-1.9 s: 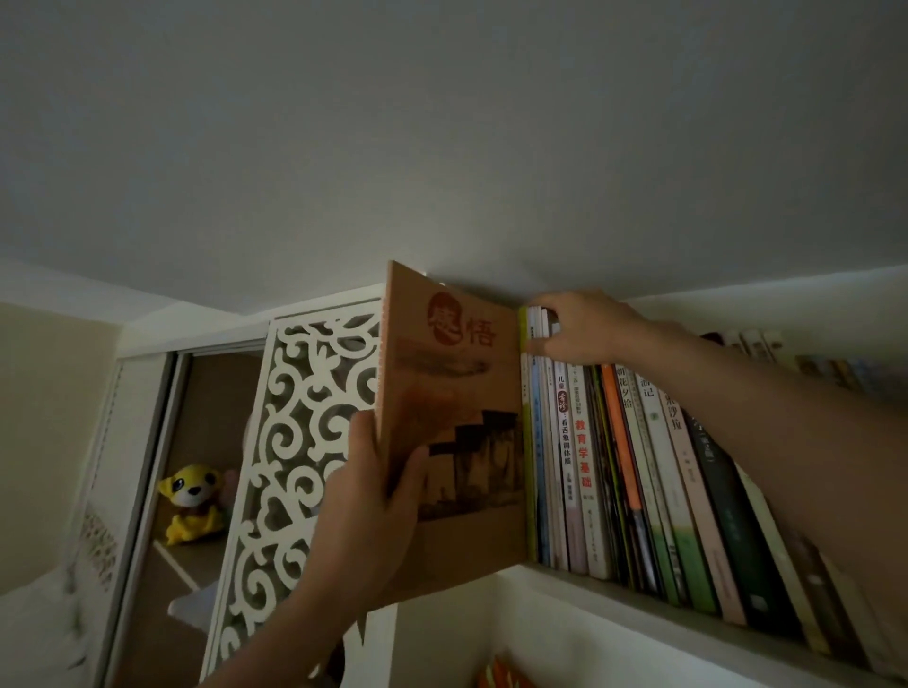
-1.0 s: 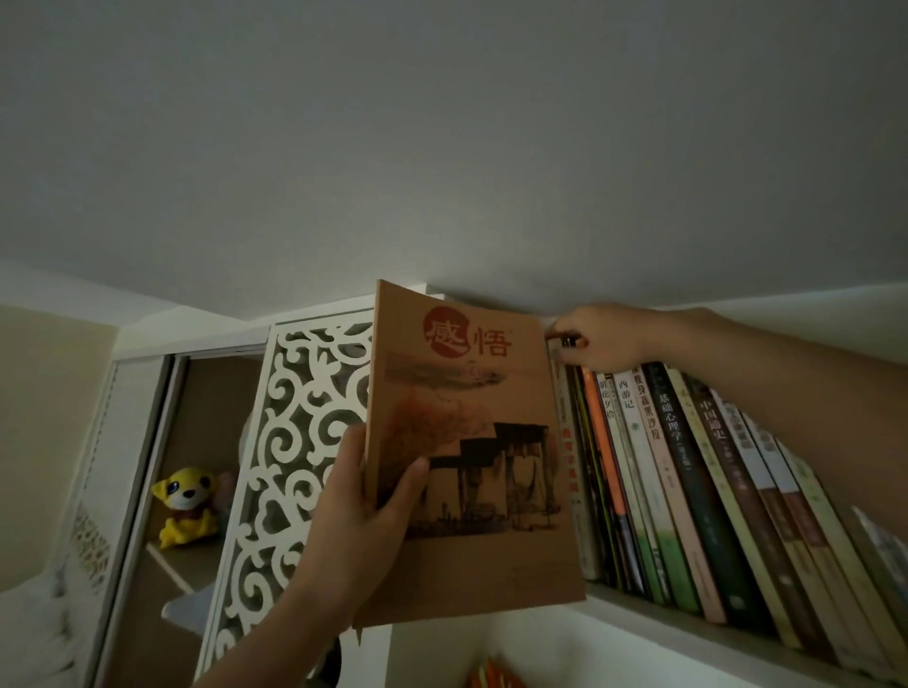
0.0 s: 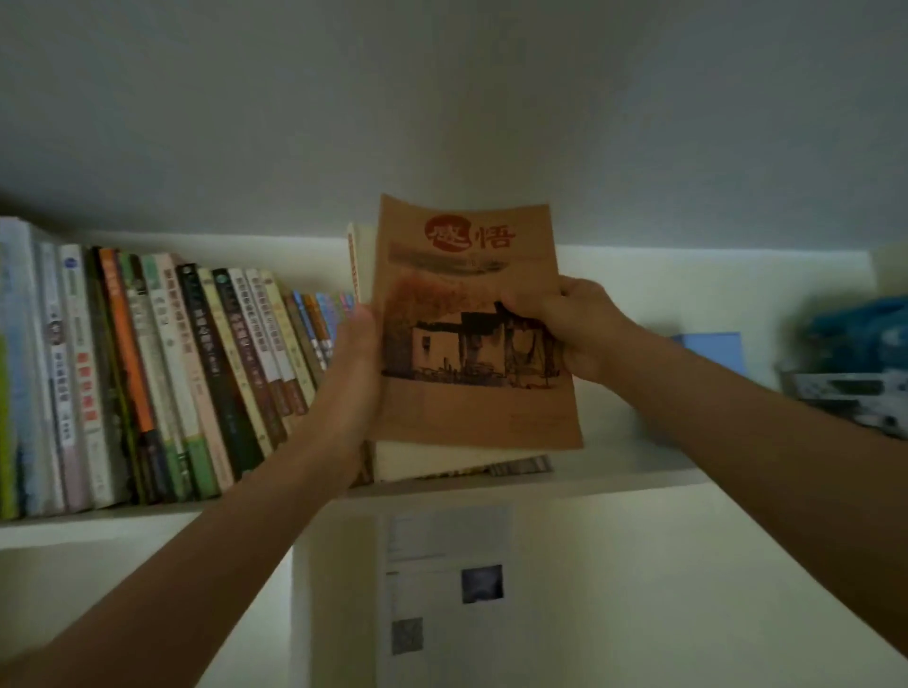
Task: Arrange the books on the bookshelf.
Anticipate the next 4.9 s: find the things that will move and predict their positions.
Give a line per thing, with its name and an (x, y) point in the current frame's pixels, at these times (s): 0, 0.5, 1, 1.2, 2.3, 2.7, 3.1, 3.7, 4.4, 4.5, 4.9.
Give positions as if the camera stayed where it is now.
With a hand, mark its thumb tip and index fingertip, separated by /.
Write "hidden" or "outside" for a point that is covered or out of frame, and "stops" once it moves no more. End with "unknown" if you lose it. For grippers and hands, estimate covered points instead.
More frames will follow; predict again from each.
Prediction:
brown book with ink painting cover: (471, 329) (608, 355) (623, 453) (629, 465) hidden hidden hidden hidden hidden hidden hidden
cream book with red title: (414, 457) (480, 343) (485, 327) (498, 339) outside outside outside outside (22, 385) (21, 387) outside
left hand: (369, 297)/(415, 313) (428, 297)/(429, 305) (436, 281)/(423, 288) (449, 290)/(434, 296) outside outside outside outside outside outside outside
right hand: (499, 298)/(505, 290) (624, 319)/(630, 299) (616, 419)/(613, 412) (611, 433)/(597, 414) (78, 314)/(117, 254) (52, 301)/(65, 258) (67, 293)/(75, 268) (90, 291)/(108, 270) (179, 297)/(174, 254) (182, 297)/(174, 251) (156, 298)/(168, 265)

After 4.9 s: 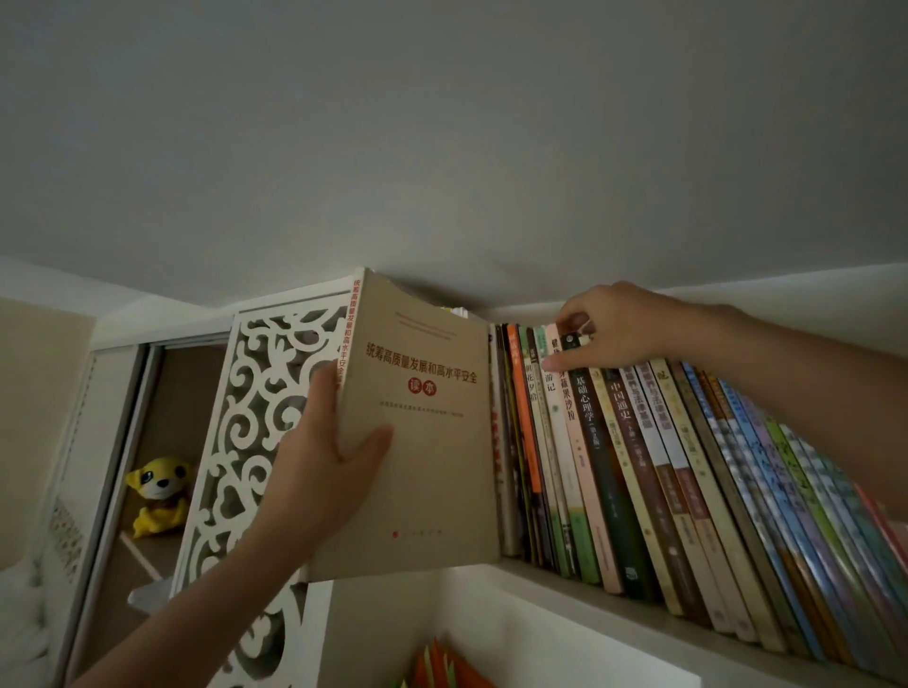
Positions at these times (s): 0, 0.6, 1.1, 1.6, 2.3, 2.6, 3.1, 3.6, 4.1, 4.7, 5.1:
cream book with red title: (416, 433) (411, 433) (447, 433) (446, 441) (432, 442) (421, 430) (467, 454) (495, 421) (549, 411) (554, 437) (543, 418)
left hand: (388, 419)/(362, 372) (380, 423)/(354, 371) (414, 422)/(387, 368) (420, 418)/(399, 364) (414, 420)/(410, 359) (403, 393)/(405, 332) (437, 442)/(423, 391) (472, 400)/(446, 334) (574, 413)/(540, 380) (576, 454)/(547, 379) (576, 482)/(533, 371)
right hand: (541, 366)/(548, 333) (494, 375)/(505, 344) (538, 366)/(545, 338) (545, 359)/(544, 332) (537, 343)/(548, 325) (542, 347)/(549, 325) (548, 316)/(564, 334) (550, 355)/(552, 324) (548, 350)/(546, 329) (542, 349)/(541, 332) (552, 387)/(546, 342)

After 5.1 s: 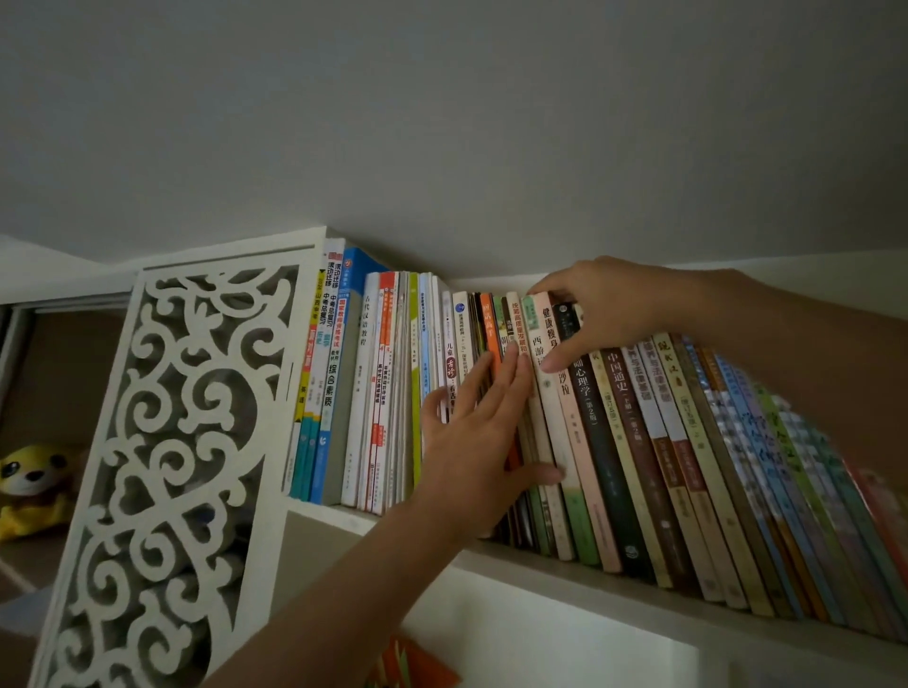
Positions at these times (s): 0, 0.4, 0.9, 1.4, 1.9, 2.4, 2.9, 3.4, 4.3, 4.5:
brown book with ink painting cover: hidden hidden hidden hidden hidden outside (522, 439) (371, 410) (398, 438) (381, 438)
left hand: (561, 460)/(522, 343) (565, 482)/(523, 352) (599, 456)/(581, 363) unknown
right hand: (536, 362)/(527, 314) (537, 371)/(527, 305) (570, 364)/(570, 275) outside outside unknown

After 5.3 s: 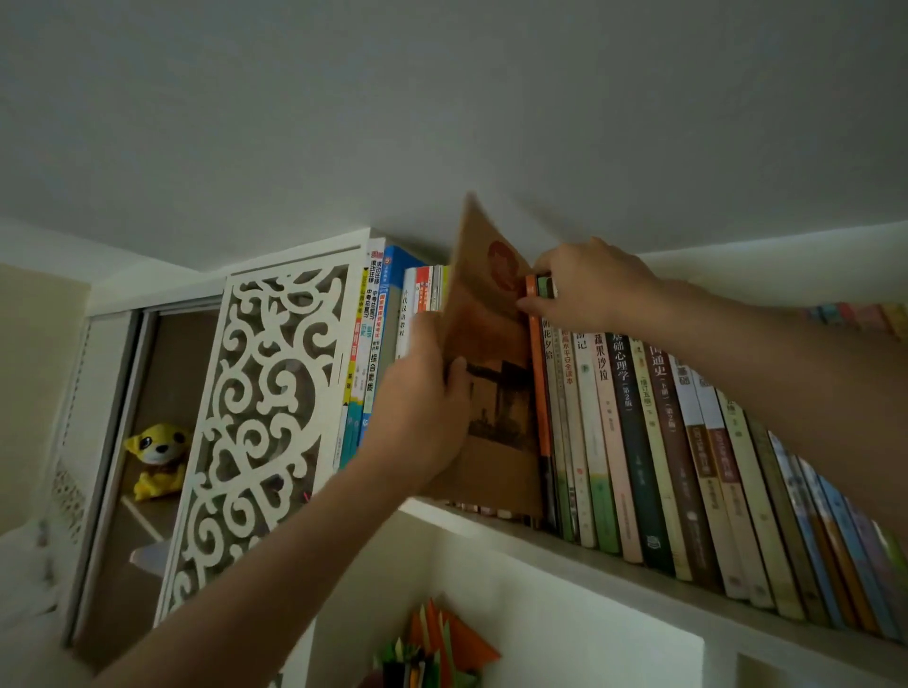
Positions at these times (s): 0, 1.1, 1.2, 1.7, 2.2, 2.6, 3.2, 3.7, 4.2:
brown book with ink painting cover: (494, 376) (523, 396) (520, 389) (522, 364) (502, 397) (368, 394) (383, 399) (384, 382) (414, 363)
left hand: (461, 347)/(455, 323) (536, 414)/(512, 345) (539, 422)/(516, 351) (535, 365)/(527, 364) (504, 367)/(485, 363) (328, 356)/(320, 335) (340, 373)/(336, 342) (351, 345)/(343, 318) (391, 323)/(380, 305)
right hand: (513, 299)/(537, 294) (522, 341)/(510, 278) (524, 342)/(511, 282) (520, 337)/(519, 278) (528, 333)/(522, 281) (474, 295)/(491, 272) (484, 314)/(487, 287) (498, 311)/(489, 282) (496, 311)/(491, 286)

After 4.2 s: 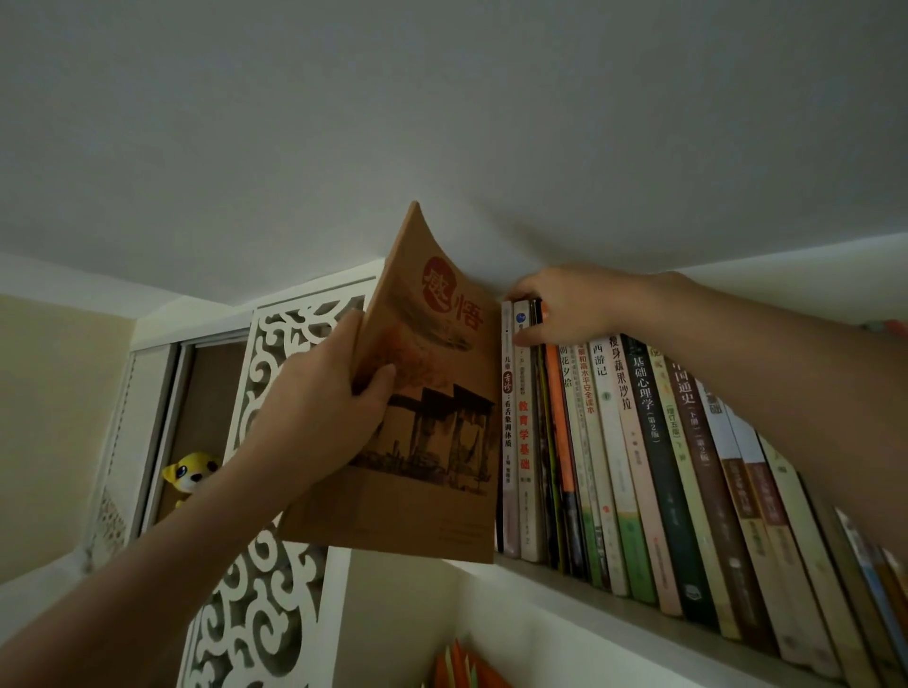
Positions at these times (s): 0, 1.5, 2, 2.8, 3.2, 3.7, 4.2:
brown book with ink painting cover: (423, 397) (489, 428) (486, 402) stops
left hand: (399, 356)/(389, 338) (511, 458)/(484, 385) (488, 461)/(465, 390) (477, 487)/(416, 399) (566, 491)/(517, 378) (573, 517)/(516, 396) (684, 536)/(595, 395)
right hand: (510, 338)/(506, 312) (465, 348)/(480, 322) (460, 354)/(476, 321) (435, 373)/(441, 317) (563, 382)/(571, 335) (554, 394)/(557, 324) (635, 414)/(632, 330)

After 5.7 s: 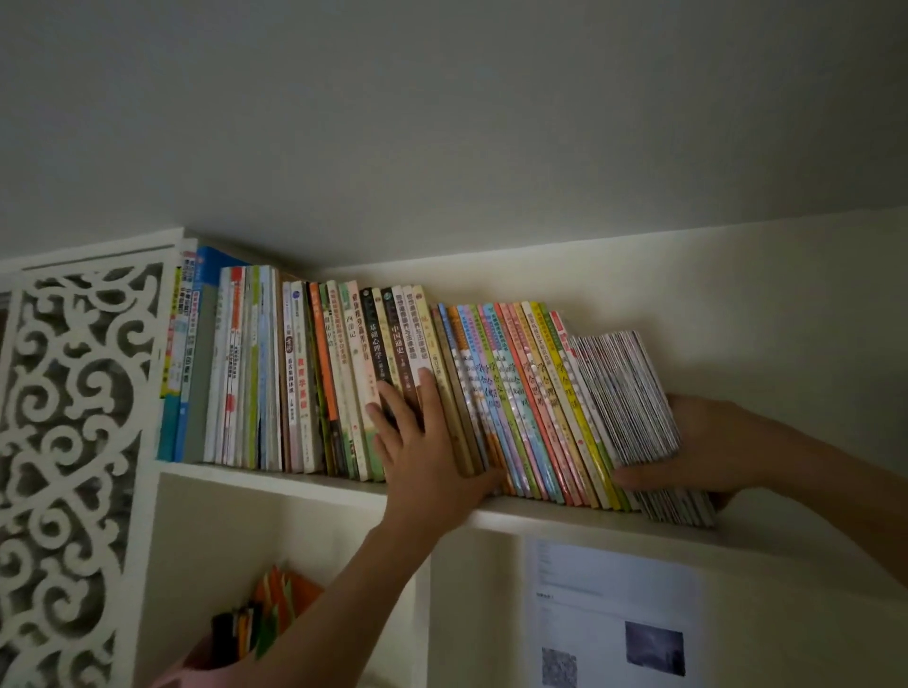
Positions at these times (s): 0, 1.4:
bunch of thin grey-white booklets: (638, 418) (612, 391)
left hand: (505, 460)/(418, 365) (506, 460)/(446, 356)
right hand: (612, 484)/(598, 421) (570, 480)/(572, 339)

